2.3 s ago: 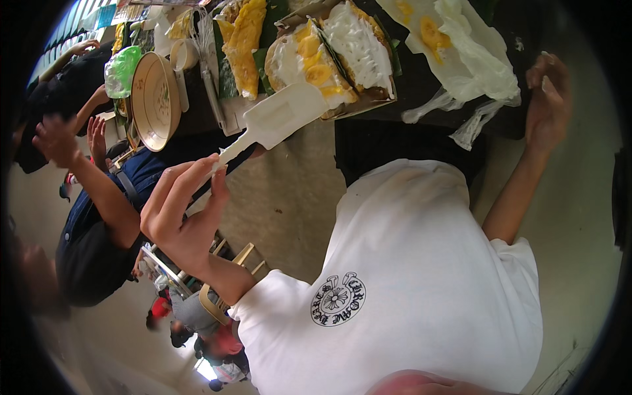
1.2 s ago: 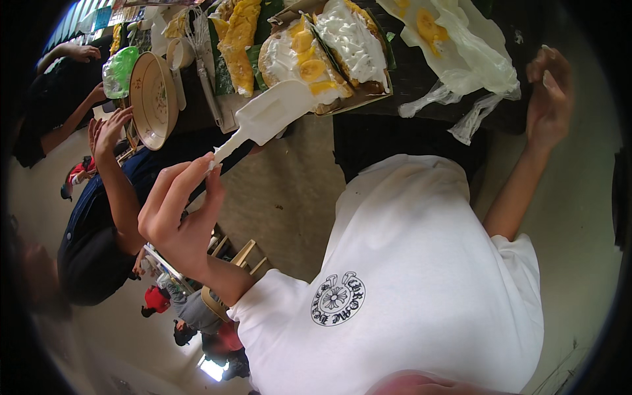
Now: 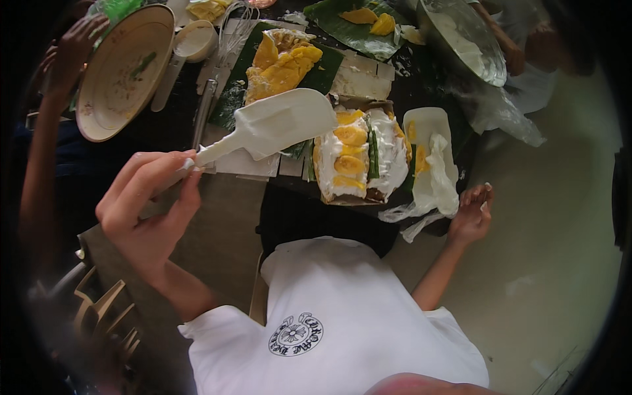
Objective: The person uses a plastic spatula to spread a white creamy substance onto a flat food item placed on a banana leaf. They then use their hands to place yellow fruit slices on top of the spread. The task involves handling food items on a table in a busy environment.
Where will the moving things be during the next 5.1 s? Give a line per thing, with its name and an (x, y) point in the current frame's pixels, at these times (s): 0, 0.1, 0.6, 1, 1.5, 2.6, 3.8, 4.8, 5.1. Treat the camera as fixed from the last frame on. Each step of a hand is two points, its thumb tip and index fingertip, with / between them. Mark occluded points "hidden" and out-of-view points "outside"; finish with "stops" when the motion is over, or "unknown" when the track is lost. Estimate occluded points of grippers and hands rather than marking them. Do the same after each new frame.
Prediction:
white plastic spatula: (261, 130) (261, 122) (294, 129) (310, 131) (312, 124) (313, 109) (317, 113) stops
left hand: (191, 172)/(185, 152) (185, 163)/(181, 140) (192, 143)/(229, 106) (217, 118)/(263, 90) (236, 89)/(280, 72) (249, 64)/(288, 51) (254, 72)/(291, 57) (254, 71)/(296, 57) (261, 76)/(302, 62)

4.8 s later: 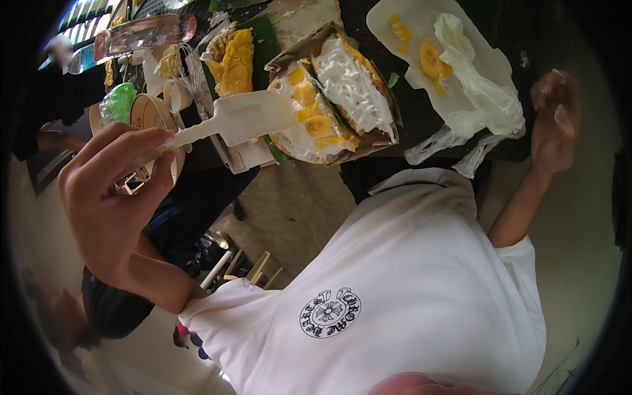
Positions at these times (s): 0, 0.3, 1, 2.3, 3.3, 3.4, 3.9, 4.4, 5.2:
left hand: (160, 157)/(161, 135) (167, 152)/(169, 129) (163, 153)/(163, 130) (163, 162)/(161, 140) (162, 157)/(159, 134) (164, 156)/(160, 133) (163, 157)/(159, 134) (166, 167)/(160, 143) (168, 171)/(165, 147)

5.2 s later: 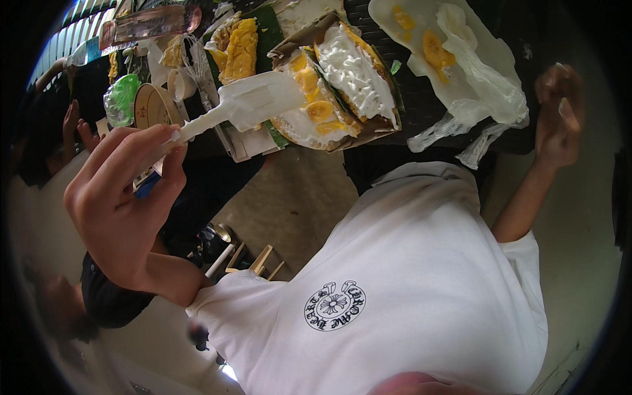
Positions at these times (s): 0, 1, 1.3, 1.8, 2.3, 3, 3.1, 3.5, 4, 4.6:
white plastic spatula: (240, 105) (240, 103) (236, 104) (198, 110) (240, 148) (288, 169) stops
left hand: (169, 153)/(167, 127) (174, 147)/(170, 123) (166, 148)/(163, 125) (134, 174)/(126, 152) (213, 198)/(193, 188) (242, 216)/(232, 205) (238, 217)/(231, 206) (235, 214)/(229, 200) (227, 212)/(223, 199) (230, 211)/(224, 198)

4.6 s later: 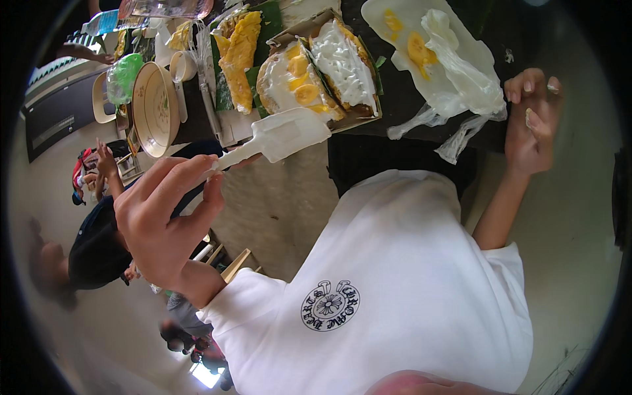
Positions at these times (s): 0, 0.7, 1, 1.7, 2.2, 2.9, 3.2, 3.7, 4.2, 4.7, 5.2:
white plastic spatula: (271, 139) (268, 139) (272, 136) (274, 134) (268, 137) (260, 132) (262, 133) (270, 133) (265, 136) (203, 84) (221, 64)
left hand: (209, 178)/(206, 160) (204, 177)/(201, 157) (207, 173)/(206, 150) (206, 173)/(206, 152) (202, 172)/(201, 152) (194, 173)/(191, 151) (195, 171)/(196, 147) (200, 171)/(201, 146) (195, 170)/(197, 147) (152, 135)/(142, 115) (170, 114)/(166, 91)

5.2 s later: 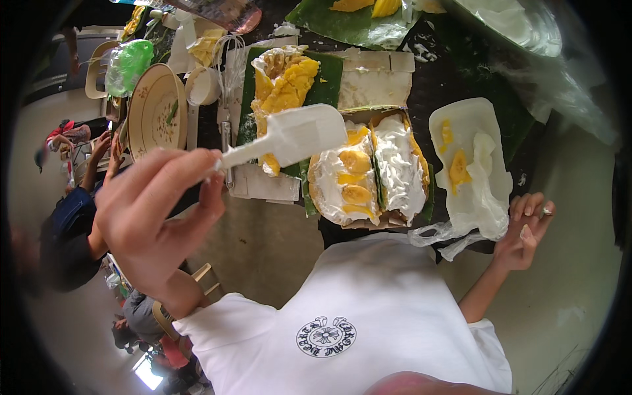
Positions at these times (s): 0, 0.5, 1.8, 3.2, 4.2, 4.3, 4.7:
white plastic spatula: (282, 139) (302, 125) (307, 134) (308, 142) (303, 144) stops
left hand: (202, 177)/(208, 156) (219, 161)/(230, 138) (236, 169)/(247, 152) (233, 175)/(251, 162) (226, 177)/(241, 158) stops

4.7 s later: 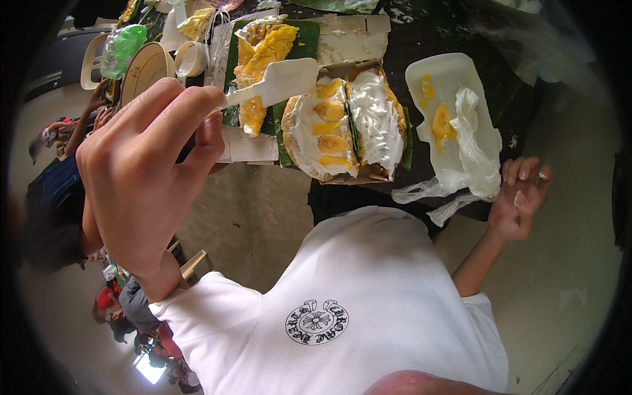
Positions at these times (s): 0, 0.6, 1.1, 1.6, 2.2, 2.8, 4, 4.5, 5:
white plastic spatula: (271, 85) (276, 90) (283, 79) (277, 84) (266, 85) (240, 92) (259, 75) (273, 71) (272, 74)
left hand: (197, 120)/(211, 97) (199, 122)/(213, 100) (211, 111)/(223, 87) (200, 116)/(212, 95) (189, 120)/(199, 96) (197, 128)/(193, 108) (202, 112)/(200, 89) (218, 100)/(219, 84) (217, 94)/(218, 82)

